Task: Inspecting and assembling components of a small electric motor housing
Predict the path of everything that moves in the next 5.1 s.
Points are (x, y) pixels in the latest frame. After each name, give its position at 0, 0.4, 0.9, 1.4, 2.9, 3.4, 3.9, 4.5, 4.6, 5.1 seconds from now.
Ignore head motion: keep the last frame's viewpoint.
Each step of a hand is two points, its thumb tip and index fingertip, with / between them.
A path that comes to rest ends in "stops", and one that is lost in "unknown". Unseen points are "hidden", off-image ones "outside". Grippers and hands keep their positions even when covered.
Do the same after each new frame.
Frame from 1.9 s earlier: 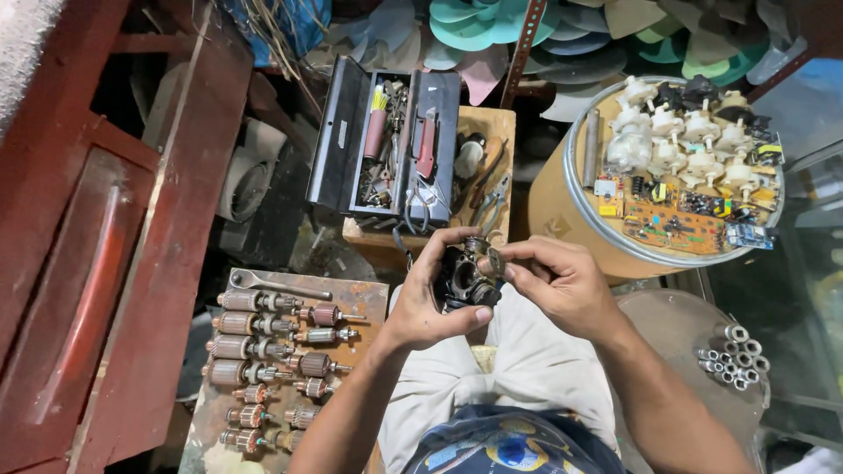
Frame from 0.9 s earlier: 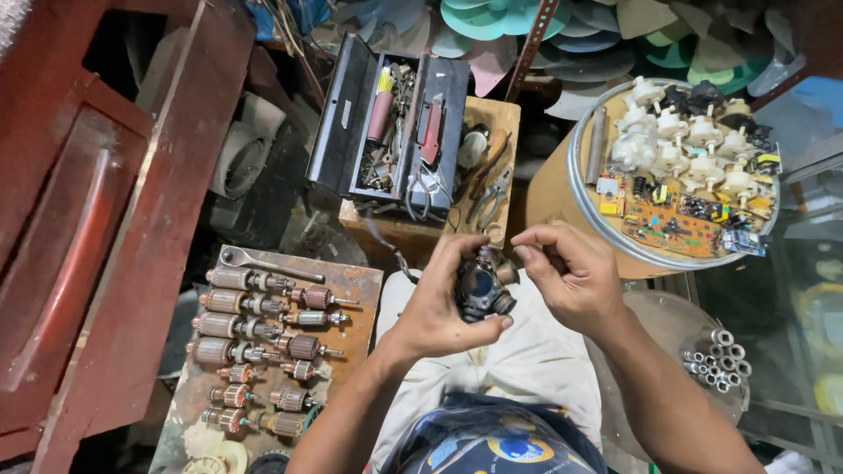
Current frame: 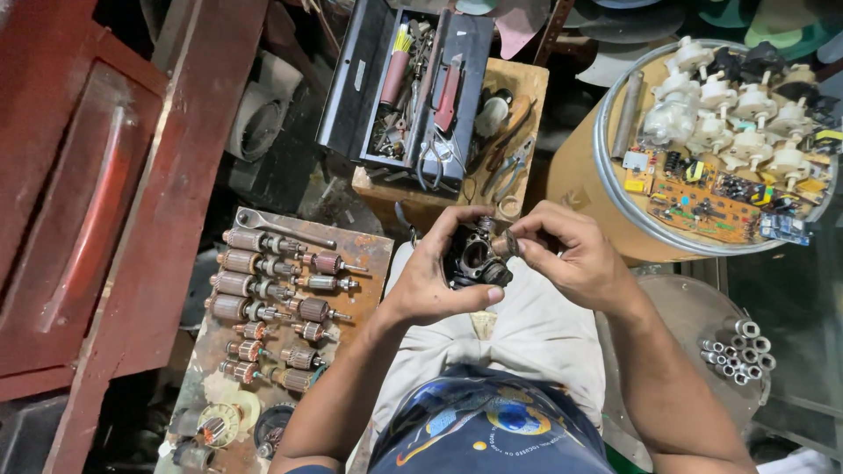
black motor stator with copper coils: (477, 257) (469, 250) (476, 260) (465, 244) (474, 249) (472, 260) (458, 240) (476, 250) stops
left hand: (500, 301)/(490, 214) (495, 282)/(467, 200) (498, 302)/(488, 214) (487, 274)/(460, 191) (484, 272)/(468, 197) (488, 314)/(486, 223) (479, 259)/(446, 185) (489, 271)/(471, 196) (487, 269)/(471, 196) (487, 277)/(478, 201)
right hand: (518, 245)/(512, 239) (523, 253)/(522, 252) (543, 199)/(544, 196) (545, 249)/(541, 213) (506, 235)/(500, 235) (536, 205)/(533, 204) (552, 230)/(544, 229) (516, 244)/(514, 244) (518, 248)/(514, 239) (505, 238)/(491, 232)

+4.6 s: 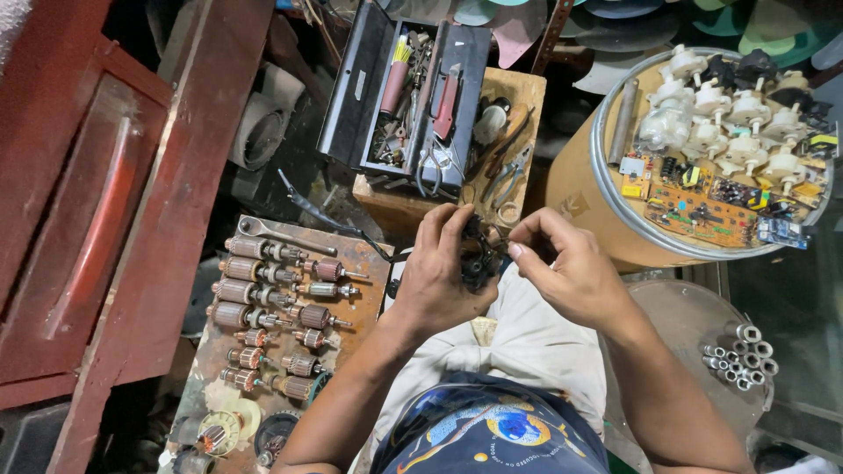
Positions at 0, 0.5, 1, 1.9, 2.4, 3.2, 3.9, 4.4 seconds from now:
black motor stator with copper coils: (479, 254) (482, 258) (468, 250) (477, 258) (468, 257) (478, 261) (453, 247) (486, 280)
left hand: (488, 275)/(472, 203) (487, 283)/(479, 207) (489, 292)/(470, 211) (498, 288)/(471, 212) (487, 298)/(476, 218) (497, 308)/(488, 229) (478, 280)/(462, 214) (502, 330)/(505, 242)
right hand: (518, 254)/(514, 245) (505, 244)/(492, 238) (520, 238)/(513, 239) (552, 220)/(542, 221) (530, 227)/(522, 225) (512, 253)/(513, 239) (539, 254)/(540, 256) (554, 196)/(557, 200)

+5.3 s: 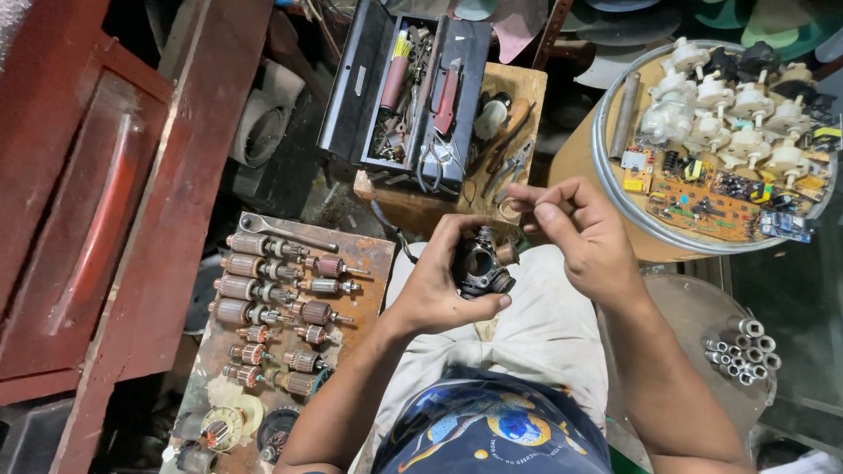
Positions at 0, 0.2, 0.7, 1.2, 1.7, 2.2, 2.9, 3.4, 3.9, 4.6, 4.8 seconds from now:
black motor stator with copper coils: (482, 263) (470, 250) (480, 263) (465, 246) (453, 243) (464, 247) (467, 249) (466, 249) (464, 253) (448, 242) (463, 250)
left hand: (511, 308)/(494, 221) (497, 281)/(469, 210) (516, 310)/(499, 225) (499, 281)/(466, 209) (485, 276)/(451, 199) (495, 287)/(463, 206) (499, 290)/(468, 210) (493, 289)/(465, 208) (490, 298)/(472, 213) (477, 270)/(453, 208) (490, 288)/(472, 213)
right hand: (543, 206)/(541, 203) (567, 223)/(563, 216) (533, 218)/(532, 210) (533, 259)/(527, 249) (575, 194)/(578, 191) (510, 254)/(504, 241) (508, 250)/(500, 246) (512, 250)/(500, 244) (529, 231)/(513, 223) (574, 223)/(560, 220) (546, 243)/(520, 207)

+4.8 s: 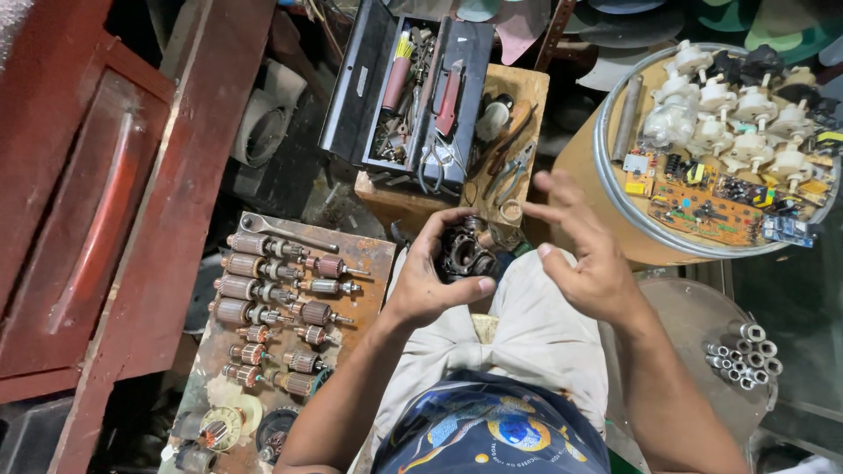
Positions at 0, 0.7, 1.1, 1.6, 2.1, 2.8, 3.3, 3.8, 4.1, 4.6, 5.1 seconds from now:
black motor stator with copper coils: (464, 252) (477, 268) (458, 248) (467, 254) (471, 255) (466, 251) (480, 265) (459, 252) (480, 267) (481, 263) (481, 259)
left hand: (490, 290)/(472, 215) (499, 315)/(491, 229) (488, 280)/(464, 212) (488, 294)/(475, 216) (504, 292)/(467, 210) (489, 287)/(459, 210) (507, 300)/(485, 220) (480, 286)/(467, 215) (509, 303)/(488, 221) (501, 295)/(479, 215) (498, 286)/(478, 209)
right hand: (547, 245)/(521, 209) (517, 244)/(512, 238) (531, 263)/(530, 261) (519, 256)/(517, 247) (511, 254)/(508, 246) (505, 247)/(502, 240) (524, 232)/(520, 226) (525, 242)/(518, 241) (530, 222)/(525, 219) (534, 226)/(539, 217) (519, 244)/(499, 217)

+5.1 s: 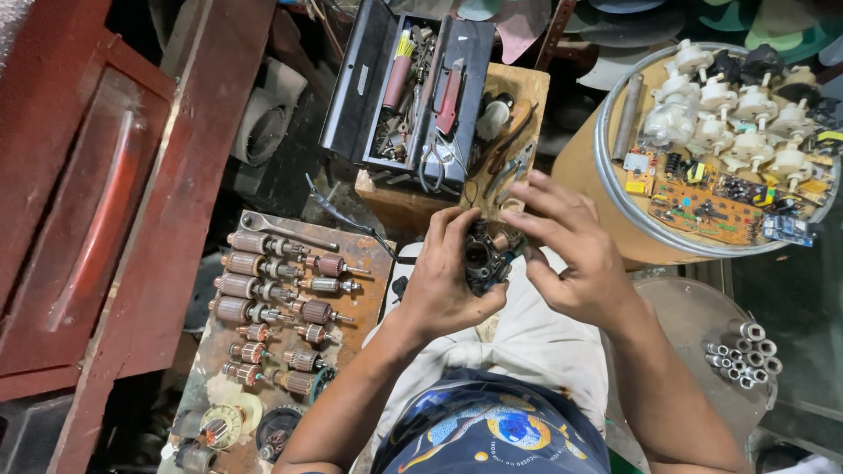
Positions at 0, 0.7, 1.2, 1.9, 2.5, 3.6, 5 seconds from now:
black motor stator with copper coils: (483, 257) (485, 257) (476, 248) (484, 273) (457, 243) (484, 265) (476, 257)
left hand: (500, 284)/(481, 207) (493, 280)/(479, 206) (492, 276)/(467, 202) (505, 318)/(499, 230) (486, 272)/(459, 203) (512, 308)/(497, 223) (496, 297)/(484, 220)
right hand: (521, 243)/(502, 215) (508, 246)/(500, 234) (509, 235)/(503, 234) (539, 203)/(535, 202) (534, 240)/(527, 239) (539, 219)/(535, 211) (510, 245)/(507, 232)

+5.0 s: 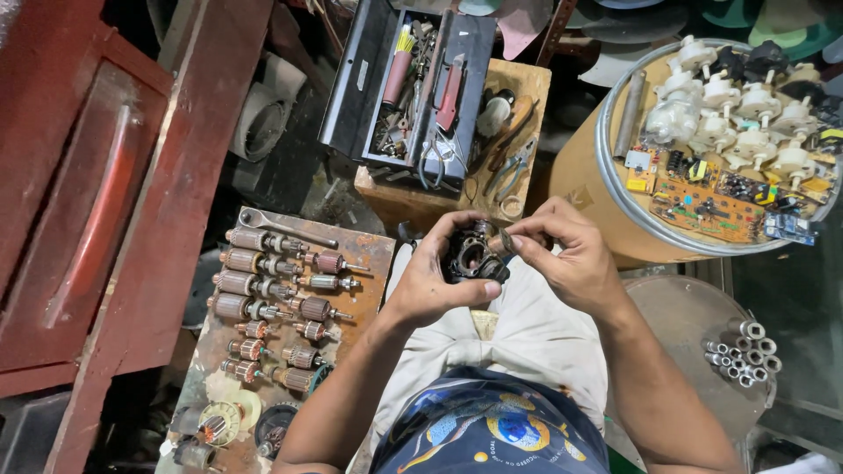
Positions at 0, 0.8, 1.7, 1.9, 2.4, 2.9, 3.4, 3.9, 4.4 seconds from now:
black motor stator with copper coils: (476, 255) (455, 244) (470, 257) (480, 269) (461, 246) (481, 266) (461, 247) (475, 258) (480, 264)
left hand: (495, 295)/(484, 219) (476, 272)/(464, 207) (485, 300)/(480, 222) (504, 315)/(494, 227) (475, 268)/(470, 213) (503, 313)/(495, 230) (479, 277)/(470, 215) (503, 291)/(478, 216) (508, 310)/(493, 225)
right hand: (510, 243)/(507, 230) (541, 232)/(541, 219) (513, 250)/(509, 248) (518, 236)/(516, 231) (544, 280)/(536, 281) (529, 227)/(524, 223) (529, 253)/(525, 247) (541, 243)/(535, 237) (520, 234)/(516, 224)

